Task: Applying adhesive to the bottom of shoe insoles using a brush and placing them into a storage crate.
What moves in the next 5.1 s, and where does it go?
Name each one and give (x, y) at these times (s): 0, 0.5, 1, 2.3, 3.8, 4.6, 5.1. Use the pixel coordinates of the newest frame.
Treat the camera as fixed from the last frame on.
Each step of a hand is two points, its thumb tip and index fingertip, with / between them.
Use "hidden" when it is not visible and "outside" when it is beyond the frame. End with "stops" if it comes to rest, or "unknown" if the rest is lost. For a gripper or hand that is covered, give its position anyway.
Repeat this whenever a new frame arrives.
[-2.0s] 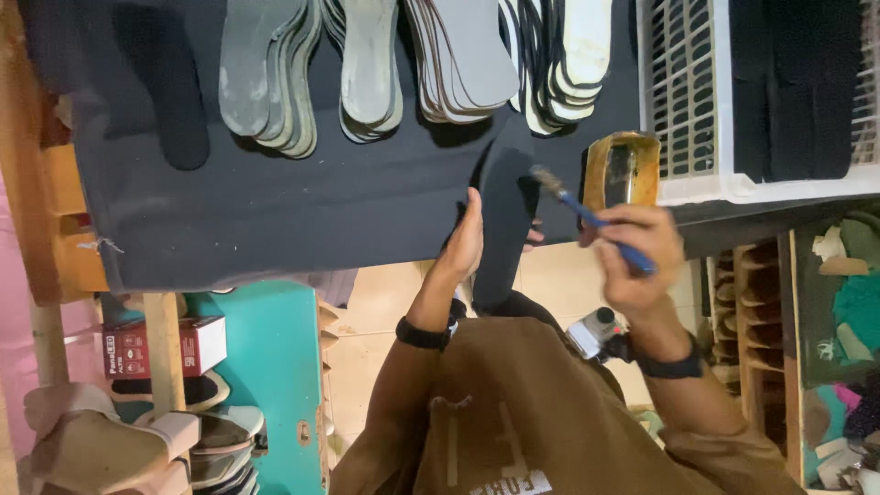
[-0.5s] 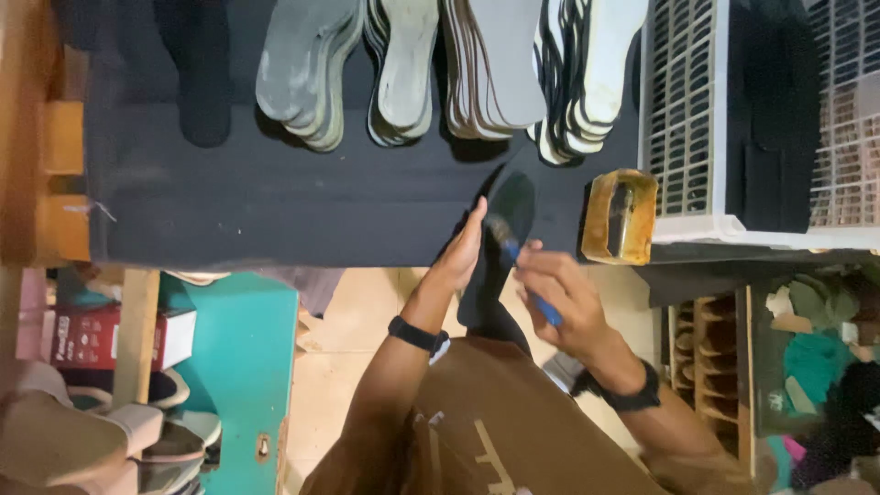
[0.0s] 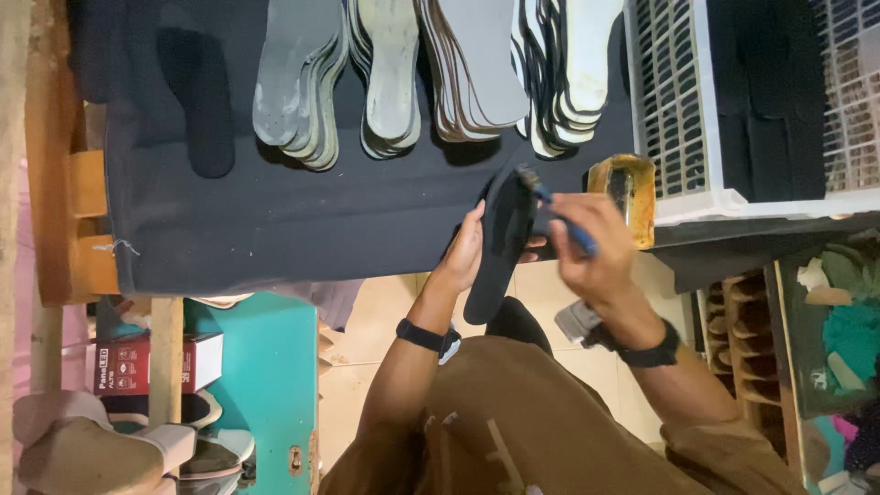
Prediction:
blue-handled glue brush: (555, 209) (542, 283) (548, 224) (554, 282) (551, 299) (555, 306) (570, 285)
black insole: (502, 237) (505, 238) (501, 238) (499, 235) (499, 236) (506, 253) (519, 244)
right hand: (552, 219)/(556, 209) (544, 291)/(543, 278) (548, 251)/(540, 231) (555, 294)/(556, 279) (550, 319)/(546, 305) (553, 328)/(552, 313) (576, 310)/(573, 300)

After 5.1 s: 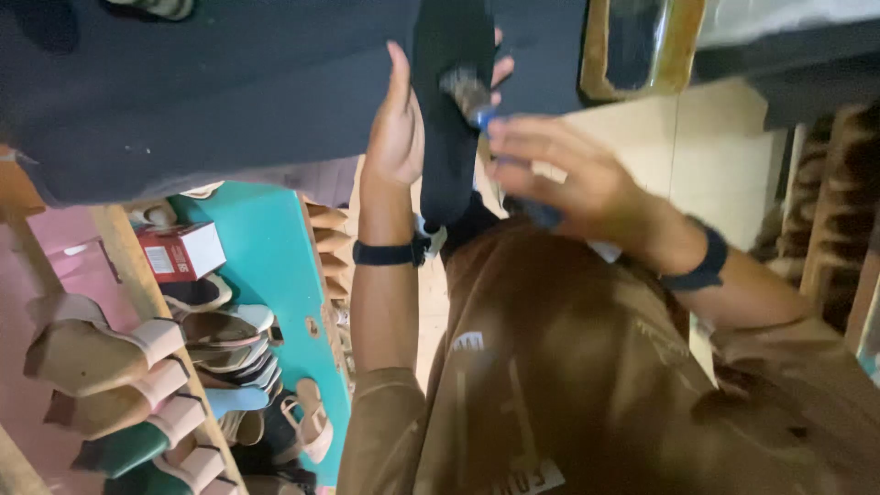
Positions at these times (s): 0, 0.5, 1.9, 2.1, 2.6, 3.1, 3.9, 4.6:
blue-handled glue brush: (500, 144) (508, 153) (505, 171) (472, 196) (478, 193) (476, 186) (503, 172) (527, 138)
black insole: (452, 89) (435, 85) (438, 84) (437, 84) (433, 80) (428, 73) (432, 65) (433, 67)
left hand: (386, 43)/(472, 18) (374, 43)/(454, 23) (372, 41)/(449, 11) (368, 42)/(444, 7) (367, 43)/(442, 6) (364, 41)/(438, 6) (369, 41)/(442, 11) (373, 33)/(448, 6)
right hand: (517, 181)/(497, 166) (515, 170)/(499, 151) (508, 198)/(497, 184) (489, 217)/(473, 211) (481, 210)/(471, 195) (486, 199)/(469, 189) (507, 192)/(496, 177) (529, 159)/(527, 143)

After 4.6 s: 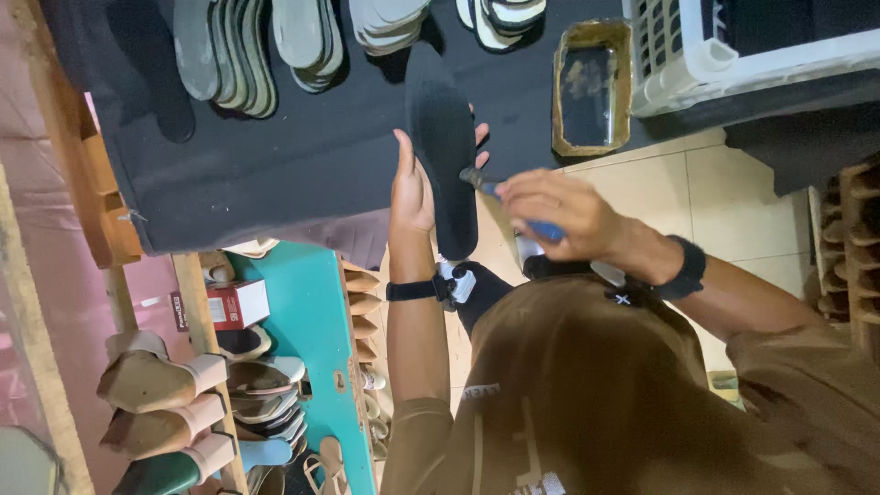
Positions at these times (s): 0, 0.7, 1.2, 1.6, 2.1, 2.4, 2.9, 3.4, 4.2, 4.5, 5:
blue-handled glue brush: (512, 205) (510, 258) (509, 260) (510, 235) (498, 222) (501, 179) (486, 207) (441, 228) (445, 256) (457, 199) (417, 254)
black insole: (443, 151) (444, 150) (444, 151) (446, 151) (442, 156) (444, 161) (422, 174) (418, 177) (400, 178) (416, 183) (405, 177)
left hand: (395, 129)/(454, 107) (395, 131)/(457, 111) (396, 131)/(456, 111) (399, 132)/(462, 114) (392, 131)/(456, 115) (398, 132)/(455, 123) (385, 131)/(446, 134) (389, 132)/(448, 149) (368, 137)/(431, 146) (391, 146)/(439, 161) (370, 139)/(434, 155)
right hand: (515, 222)/(511, 209) (518, 269)/(507, 257) (515, 264)/(506, 255) (513, 240)/(505, 227) (485, 224)/(478, 210) (466, 186)/(460, 169) (422, 211)/(411, 200) (363, 243)/(349, 223) (379, 268)/(373, 251) (375, 210)/(372, 189) (353, 303)/(356, 269)

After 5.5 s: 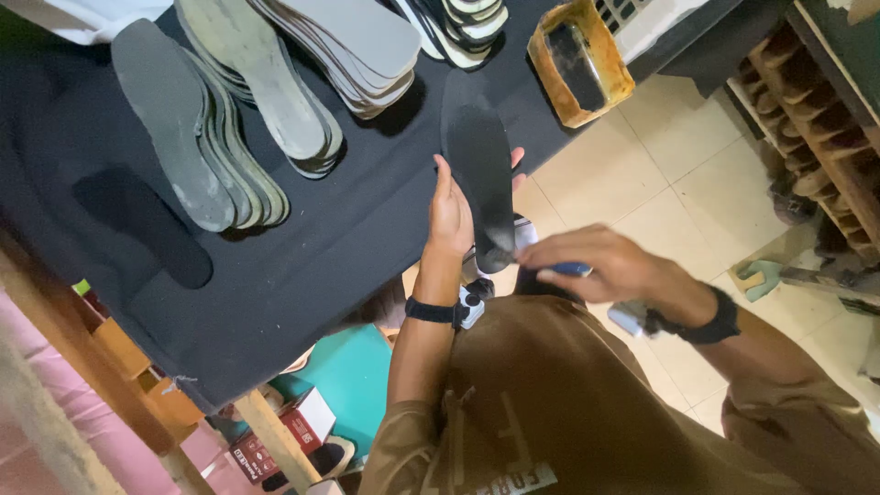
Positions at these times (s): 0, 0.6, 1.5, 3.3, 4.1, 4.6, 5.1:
blue-handled glue brush: (542, 264) (585, 64) (594, 52) (594, 52) (594, 52) (594, 52) hidden
black insole: (478, 170) (479, 173) (528, 212) outside outside hidden hidden
left hand: (433, 151)/(492, 134) (431, 153)/(490, 134) (488, 171)/(550, 163) (454, 246)/(456, 228) (476, 225)/(477, 211) (480, 228)/(494, 214) (407, 330)/(416, 310)
right hand: (542, 274)/(528, 262) (586, 94)/(583, 62) (579, 146)/(582, 93) outside outside outside (718, 88)/(688, 84)

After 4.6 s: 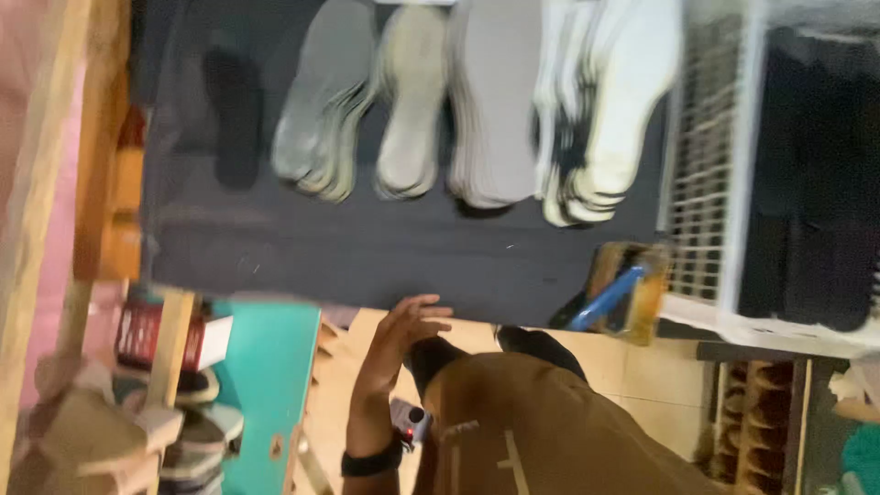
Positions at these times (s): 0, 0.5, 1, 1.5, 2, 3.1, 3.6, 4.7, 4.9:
blue-handled glue brush: (615, 292) hidden hidden hidden hidden hidden hidden (643, 242) (673, 240)
black insole: (235, 117) (235, 117) (217, 171) (243, 166) (247, 160) (245, 167) (264, 314) (508, 277) (513, 277)
left hand: (410, 301)/(432, 293) (324, 351)/(341, 338) (262, 400)/(281, 381) (259, 407)/(280, 388) (269, 389)/(291, 371) (272, 386)/(295, 370) (230, 399)/(257, 343) (512, 277)/(530, 273) (509, 273)/(529, 268)
right hand: (829, 190)/(816, 172) (597, 288)/(584, 274) (214, 248)/(209, 203) (223, 215)/(230, 208) (244, 224)/(253, 201) (216, 222)/(239, 172) (281, 366)/(278, 311) (632, 291)/(619, 261) (668, 279)/(663, 255)

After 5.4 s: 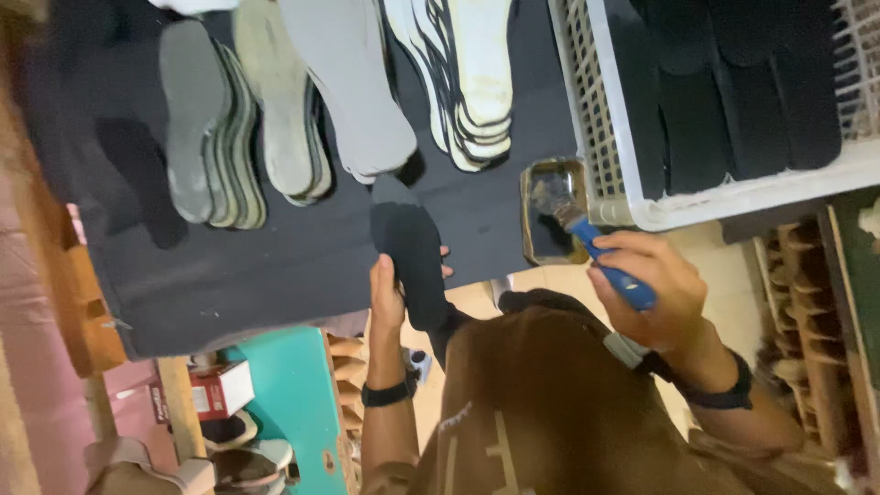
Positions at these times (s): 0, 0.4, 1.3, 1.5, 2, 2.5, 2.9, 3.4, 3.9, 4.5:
blue-handled glue brush: (594, 245) (575, 222) (586, 263) (606, 272) (535, 304) (387, 318) (411, 348) (405, 302) (391, 325) (421, 296)
left hand: (382, 253)/(428, 244) (379, 255)/(429, 243) (381, 257)/(428, 248) (377, 256)/(427, 245) (376, 260)/(438, 252) (375, 249)/(429, 233) (361, 243)/(426, 237) (363, 242)/(417, 228) (373, 242)/(415, 222) (355, 239)/(417, 224)
right hand: (596, 267)/(616, 254) (561, 245)/(571, 225) (592, 286)/(598, 275) (597, 282)/(605, 275) (530, 307)/(531, 298) (397, 327)/(378, 330) (425, 360)/(406, 359) (412, 316)/(398, 314) (406, 340)/(387, 340) (429, 309)/(413, 311)

